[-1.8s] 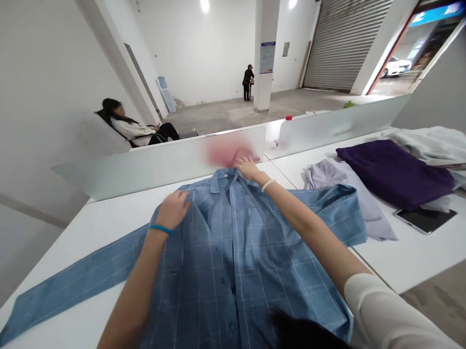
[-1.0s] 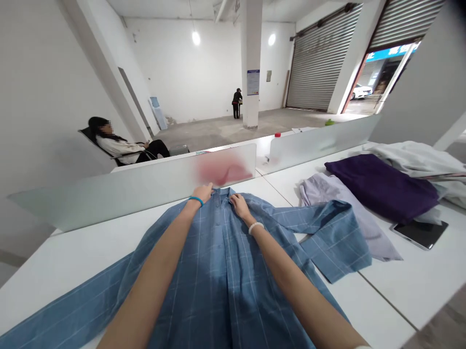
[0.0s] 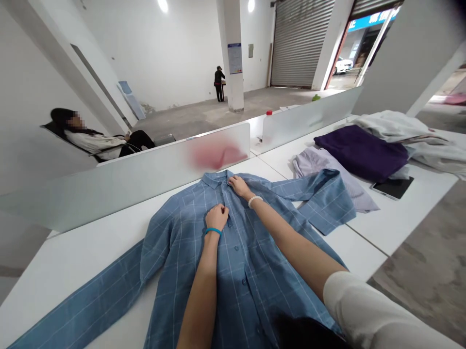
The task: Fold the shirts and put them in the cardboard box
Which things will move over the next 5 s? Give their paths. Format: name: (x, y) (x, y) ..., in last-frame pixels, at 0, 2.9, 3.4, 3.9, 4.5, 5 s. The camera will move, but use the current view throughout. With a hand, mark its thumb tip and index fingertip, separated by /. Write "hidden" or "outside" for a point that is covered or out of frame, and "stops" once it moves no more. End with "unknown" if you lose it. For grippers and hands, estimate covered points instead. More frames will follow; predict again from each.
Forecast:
blue checked shirt: (233, 262) (223, 269) (226, 267) (233, 263) (233, 260) (241, 265)
right hand: (229, 183)/(227, 183) (219, 179)/(223, 171) (219, 179)/(223, 175) (218, 177)/(221, 171) (215, 177)/(215, 177) (229, 168)/(224, 160)

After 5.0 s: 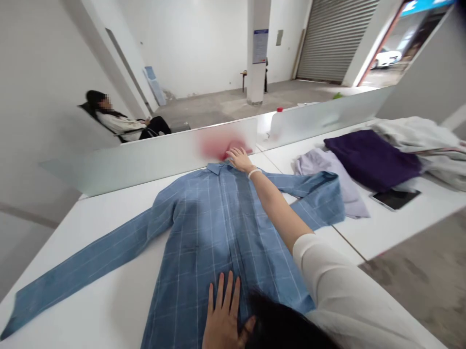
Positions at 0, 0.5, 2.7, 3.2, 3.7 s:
blue checked shirt: (226, 242) (226, 242) (220, 246) (221, 244) (233, 253)
left hand: (239, 307)/(240, 278) (252, 317)/(241, 283) (203, 291)/(212, 274) (203, 290)/(212, 275) (207, 289)/(212, 272)
right hand: (230, 159)/(226, 151) (311, 225)/(301, 206) unknown

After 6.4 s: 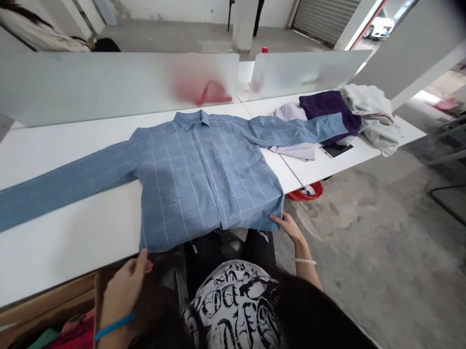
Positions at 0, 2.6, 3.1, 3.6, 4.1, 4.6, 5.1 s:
blue checked shirt: (208, 174) (196, 183) (200, 181) (206, 177) (206, 183) (206, 181) (208, 180)
left hand: (144, 252)/(144, 267) (236, 198)/(232, 182) (236, 198)/(233, 183) (237, 198)/(233, 184) (237, 197)/(232, 184) (183, 166)/(182, 169) unknown
right hand: (271, 217)/(269, 215) (341, 133)/(348, 130) unknown

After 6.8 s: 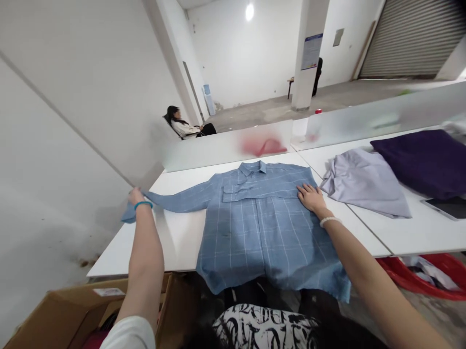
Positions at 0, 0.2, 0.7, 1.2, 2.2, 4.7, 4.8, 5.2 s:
blue checked shirt: hidden (260, 221) (260, 216) (257, 216) (256, 211) (258, 210) (257, 205) (254, 197)
right hand: (299, 193)/(298, 187) (299, 193)/(298, 187) (300, 193)/(298, 187) (272, 184)/(276, 185) (305, 186)/(305, 185) (365, 194)/(353, 203) (337, 164)/(318, 170) (283, 191)/(286, 184)

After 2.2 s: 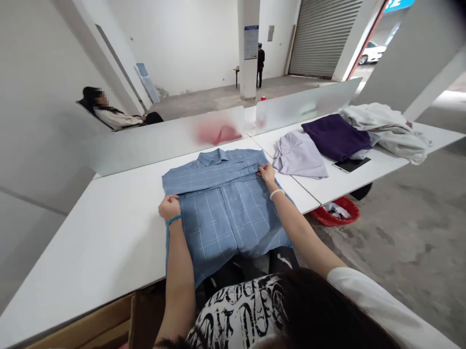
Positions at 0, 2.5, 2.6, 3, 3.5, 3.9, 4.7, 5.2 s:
blue checked shirt: (222, 199) (224, 196) (223, 191) (218, 185) (224, 206) stops
left hand: (173, 198)/(177, 196) (148, 216)/(153, 222) (149, 187)/(163, 188) (192, 190)/(187, 185) (192, 219)/(186, 211) (171, 209)/(169, 215) (217, 214)/(213, 202) (237, 224)/(232, 209)
right hand: (261, 167)/(261, 166) (303, 164)/(297, 173) (283, 143)/(270, 150) (244, 175)/(246, 167) (255, 192)/(253, 182) (288, 199)/(282, 196) (293, 213)/(292, 221) (290, 212)/(289, 224)

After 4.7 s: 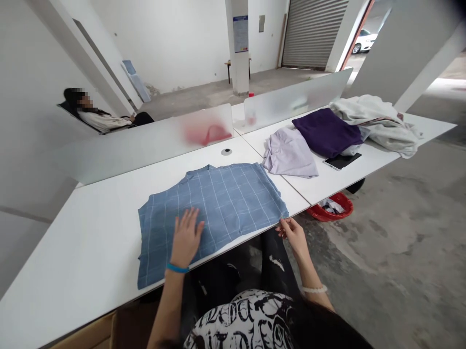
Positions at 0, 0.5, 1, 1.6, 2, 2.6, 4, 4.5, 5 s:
blue checked shirt: (210, 211) (208, 212) (214, 219) (217, 220) (217, 216) (220, 216) (185, 221) (184, 224) (179, 227)
left hand: (201, 223)/(198, 209) (223, 231)/(219, 215) (228, 216)/(226, 205) (220, 191)/(217, 186) (215, 184)/(204, 179) (227, 187)/(217, 180) (155, 243)/(150, 228) (156, 233)/(150, 223) (216, 191)/(213, 182)
right hand: (281, 218)/(280, 225) (277, 217)/(278, 229) (288, 224)/(281, 228) (292, 220)/(289, 218) (295, 221)/(291, 220) (293, 212)/(296, 204) (159, 278)/(155, 264) (194, 257)/(191, 236) (196, 258)/(193, 239)

